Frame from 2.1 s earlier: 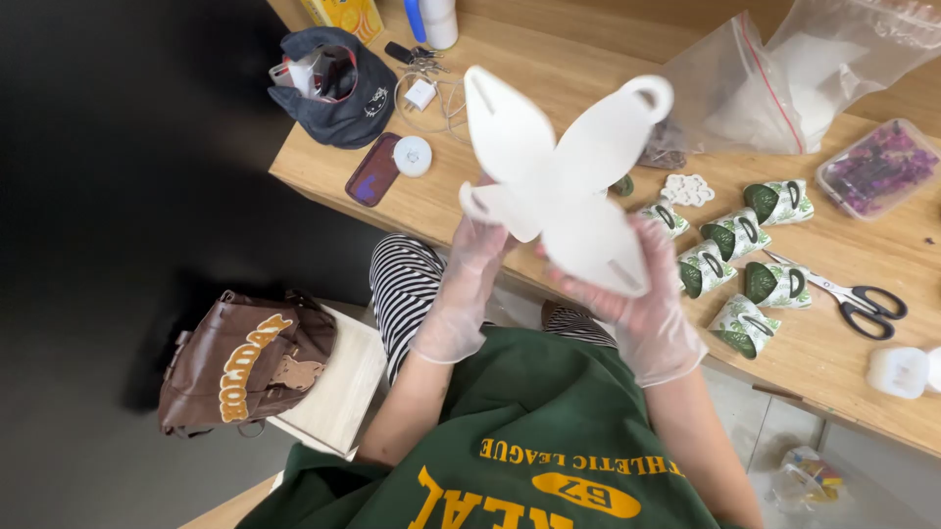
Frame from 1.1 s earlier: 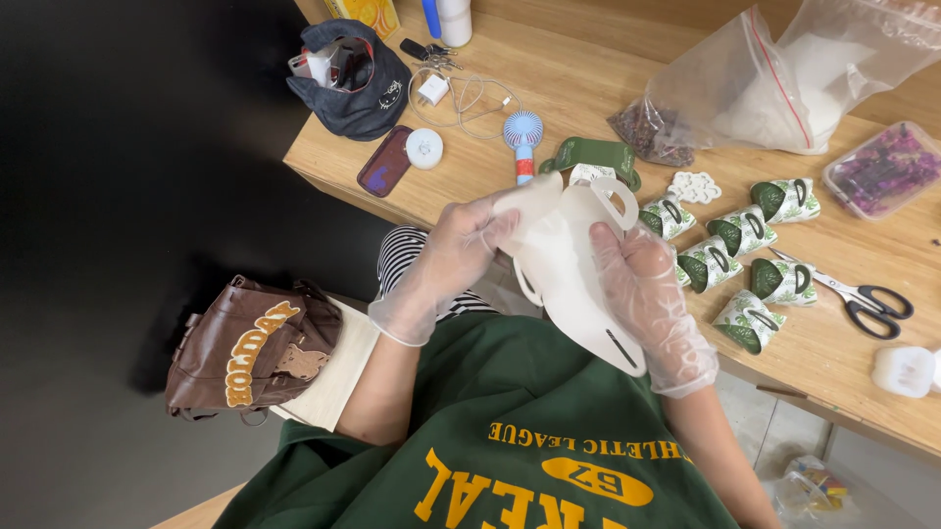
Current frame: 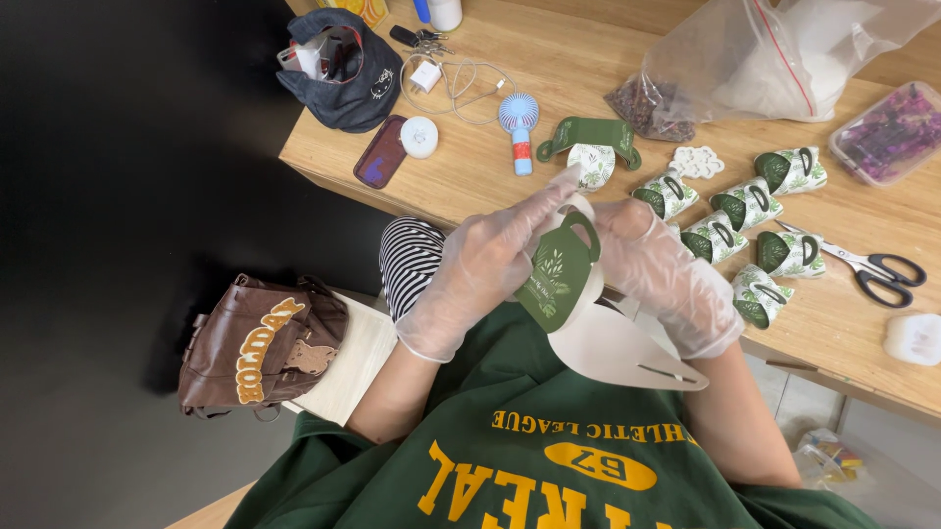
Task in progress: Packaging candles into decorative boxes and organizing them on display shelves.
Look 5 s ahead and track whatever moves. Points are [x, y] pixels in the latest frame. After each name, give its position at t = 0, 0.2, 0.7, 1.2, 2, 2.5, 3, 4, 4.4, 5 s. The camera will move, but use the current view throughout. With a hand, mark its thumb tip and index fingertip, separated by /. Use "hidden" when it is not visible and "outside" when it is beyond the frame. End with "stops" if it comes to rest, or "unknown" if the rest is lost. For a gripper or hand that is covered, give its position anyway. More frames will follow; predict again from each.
green and white leaf-print paper gift box: [576, 291] [574, 289] [570, 256] [585, 274] [585, 288] [590, 187] [589, 177] [589, 191] [602, 185] [605, 167]
left hand: [550, 222]/[571, 171] [547, 222]/[578, 181] [532, 186]/[548, 177] [558, 209]/[565, 191] [564, 207]/[559, 208] [505, 151]/[501, 141] [518, 169]/[512, 157] [559, 179]/[553, 168] [581, 200]/[569, 185] [574, 202]/[569, 200]
right hand: [568, 243]/[566, 241] [575, 229]/[551, 231] [573, 204]/[581, 198] [580, 212]/[591, 210] [616, 241]/[607, 225] [774, 211]/[709, 120] [602, 205]/[594, 199] [605, 191]/[602, 188] [611, 189]/[611, 178] [593, 205]/[593, 216]

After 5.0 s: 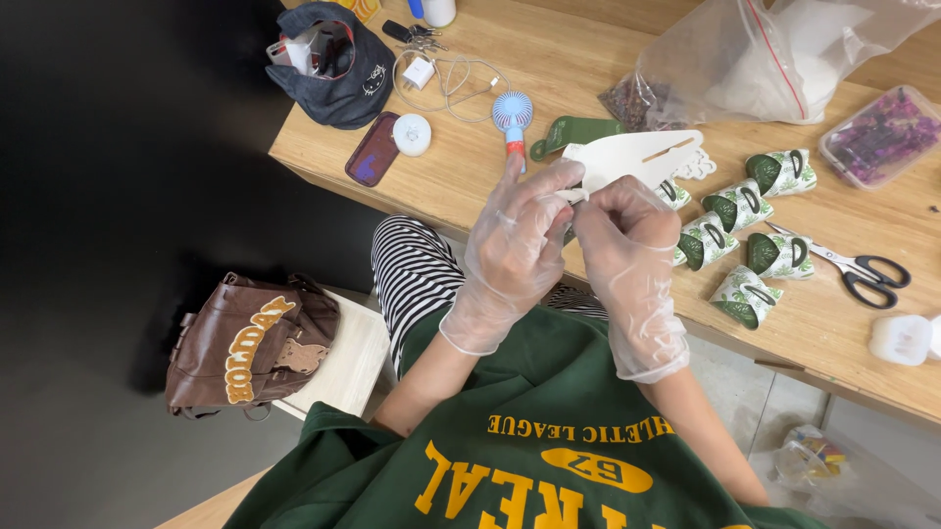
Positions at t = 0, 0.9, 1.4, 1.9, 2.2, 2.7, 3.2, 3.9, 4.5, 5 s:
green and white leaf-print paper gift box: [600, 170] [566, 215] [580, 175] [564, 196] [572, 218] [590, 211] [601, 214] [587, 211] [584, 206] [571, 196]
left hand: [569, 206]/[564, 205] [547, 192]/[542, 183] [561, 200]/[552, 193] [516, 180]/[508, 176] [528, 180]/[526, 171] [563, 206]/[567, 169] [572, 208]/[580, 174] [566, 201]/[570, 179] [560, 216]/[568, 187] [559, 209]/[552, 201]
right hand: [587, 208]/[588, 219] [575, 229]/[582, 186] [568, 213]/[578, 220] [624, 210]/[680, 176] [608, 218]/[644, 124] [632, 190]/[642, 145] [675, 174]/[658, 140] [582, 211]/[636, 127] [600, 225]/[579, 187] [571, 223]/[572, 184]

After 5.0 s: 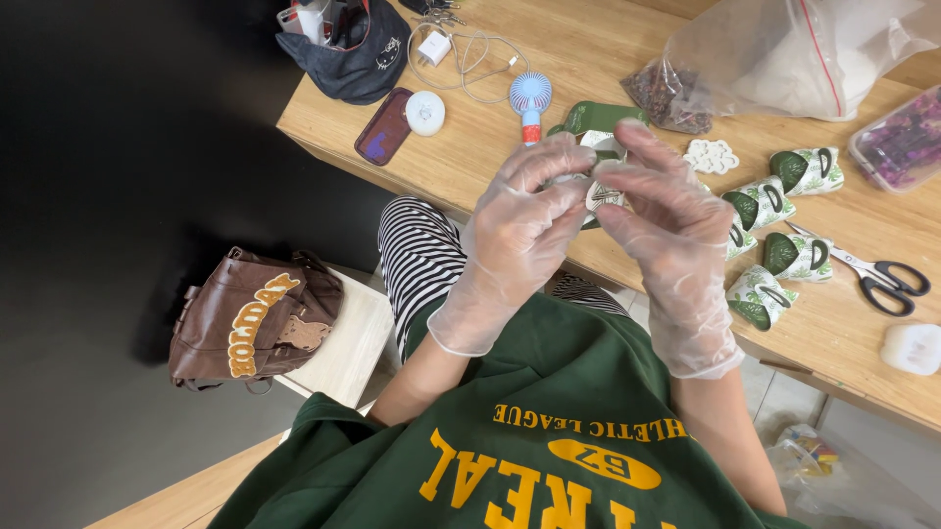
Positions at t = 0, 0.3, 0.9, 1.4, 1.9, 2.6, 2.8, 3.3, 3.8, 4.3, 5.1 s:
green and white leaf-print paper gift box: [600, 191] [594, 173] [594, 157] [607, 167] [576, 207] [574, 198] [565, 198] [573, 166] [579, 158] [591, 163] [892, 219]
left hand: [586, 203]/[580, 195] [589, 207]/[588, 200] [588, 184]/[577, 177] [576, 180]/[559, 182] [566, 172]/[571, 142] [558, 171]/[568, 149] [538, 160]/[573, 156] [601, 199]/[563, 139] [607, 196]/[555, 121] [604, 215]/[562, 121] [535, 210]/[540, 208]
right hand: [598, 219]/[602, 178] [614, 216]/[610, 196] [605, 194]/[612, 196] [612, 201]/[621, 206] [607, 198]/[612, 199] [621, 188]/[628, 180] [608, 206]/[614, 188] [610, 199]/[621, 193] [617, 194]/[629, 191] [626, 191]/[629, 174] [936, 220]/[936, 212]

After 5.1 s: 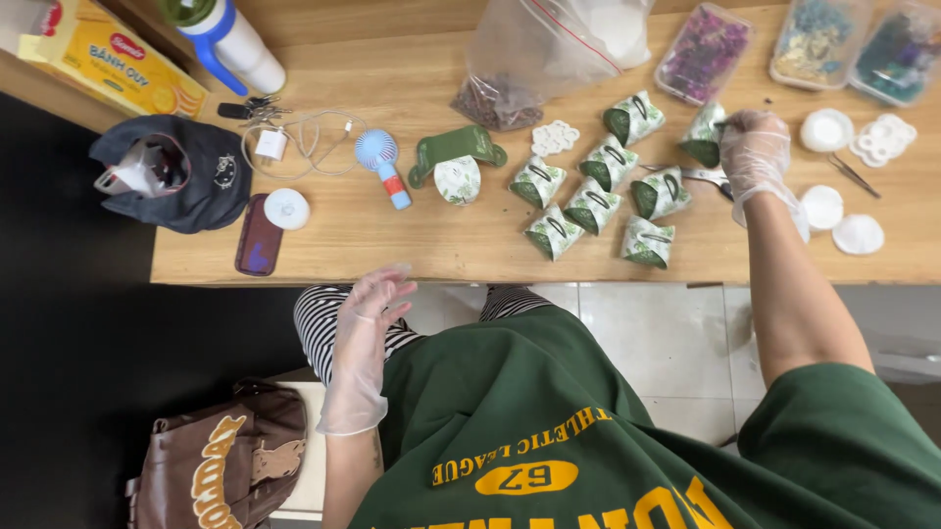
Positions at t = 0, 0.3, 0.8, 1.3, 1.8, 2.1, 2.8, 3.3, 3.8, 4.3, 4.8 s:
green and white leaf-print paper gift box: [457, 163] [457, 163] [457, 163] [446, 139] [394, 172] [371, 274] [340, 271] [362, 260] [368, 281] stops
left hand: [387, 282]/[396, 274] [387, 277]/[395, 269] [386, 308]/[385, 292] [394, 298]/[398, 284] [281, 274]/[290, 233] [301, 279]/[317, 229] [272, 285]/[259, 238] [334, 300]/[302, 267] [334, 298]/[326, 309] [361, 327]/[357, 318] [356, 318]/[359, 303]
right hand: [734, 125]/[731, 118] [601, 122]/[605, 113] [478, 164]/[450, 120] [465, 138]/[447, 90] [441, 171]/[414, 175] [428, 245]/[404, 266] [400, 282]/[443, 178] [406, 282]/[406, 249] [429, 292]/[418, 281] [415, 287]/[410, 283] [411, 282]/[406, 275]

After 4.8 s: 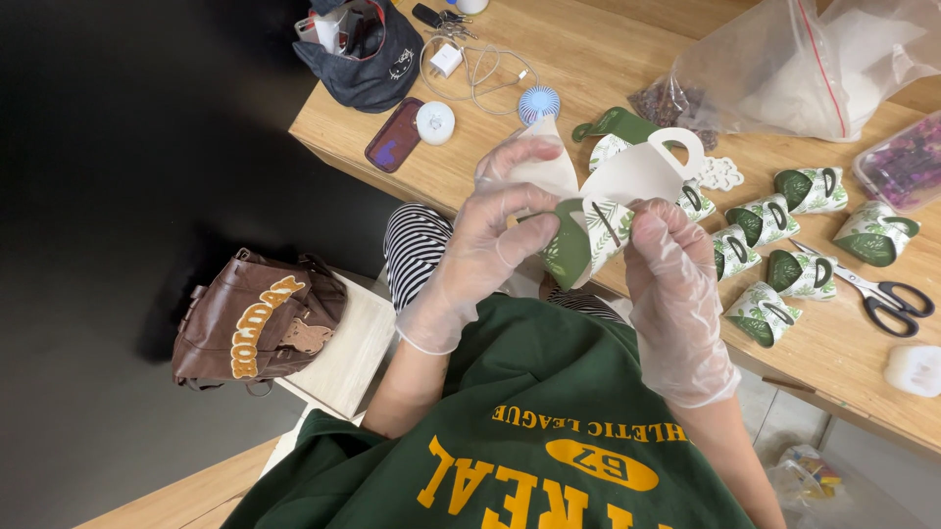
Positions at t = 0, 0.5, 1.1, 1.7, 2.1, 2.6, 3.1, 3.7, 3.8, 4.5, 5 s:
green and white leaf-print paper gift box: [595, 210] [591, 210] [589, 180] [609, 180] [561, 185] [603, 244] [606, 219] [606, 222] [605, 223] [592, 194] [586, 152]
left hand: [556, 233]/[566, 221] [567, 239]/[572, 219] [566, 210]/[567, 177] [608, 264]/[593, 158] [581, 248]/[569, 207] [567, 296]/[573, 270] [571, 276]/[572, 244] [577, 257]/[562, 243] [574, 259]/[560, 244] [560, 228]/[558, 217] [566, 194]/[566, 188]
right hand: [644, 222]/[633, 215] [624, 228]/[612, 229] [610, 223]/[623, 232] [620, 222]/[634, 239] [719, 214]/[742, 189] [625, 287]/[607, 255] [596, 254]/[598, 226] [591, 249]/[589, 229] [590, 251]/[584, 233] [593, 224]/[588, 212] [592, 215]/[606, 211]

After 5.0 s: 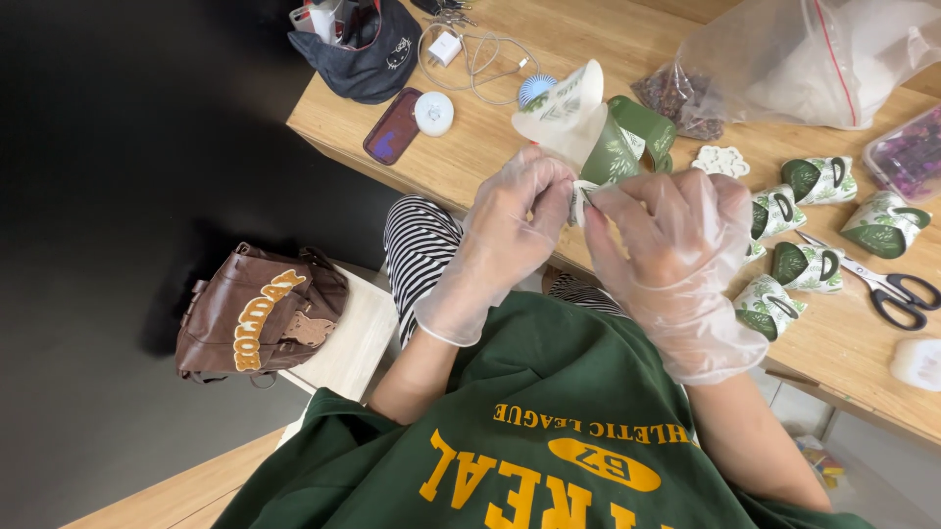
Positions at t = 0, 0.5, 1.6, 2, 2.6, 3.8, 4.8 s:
green and white leaf-print paper gift box: [587, 144] [572, 157] [599, 227] [602, 236] [589, 217] [598, 211] [584, 219]
left hand: [566, 188]/[566, 182] [552, 178]/[557, 169] [570, 224]/[570, 228] [576, 223]/[587, 219] [559, 208]/[563, 184] [560, 214]/[562, 204] [534, 182]/[562, 157]
right hand: [593, 209]/[607, 206] [593, 224]/[601, 226] [620, 244]/[622, 210] [623, 245]/[618, 150] [647, 237]/[619, 186] [601, 217]/[609, 210] [616, 212]/[624, 147]

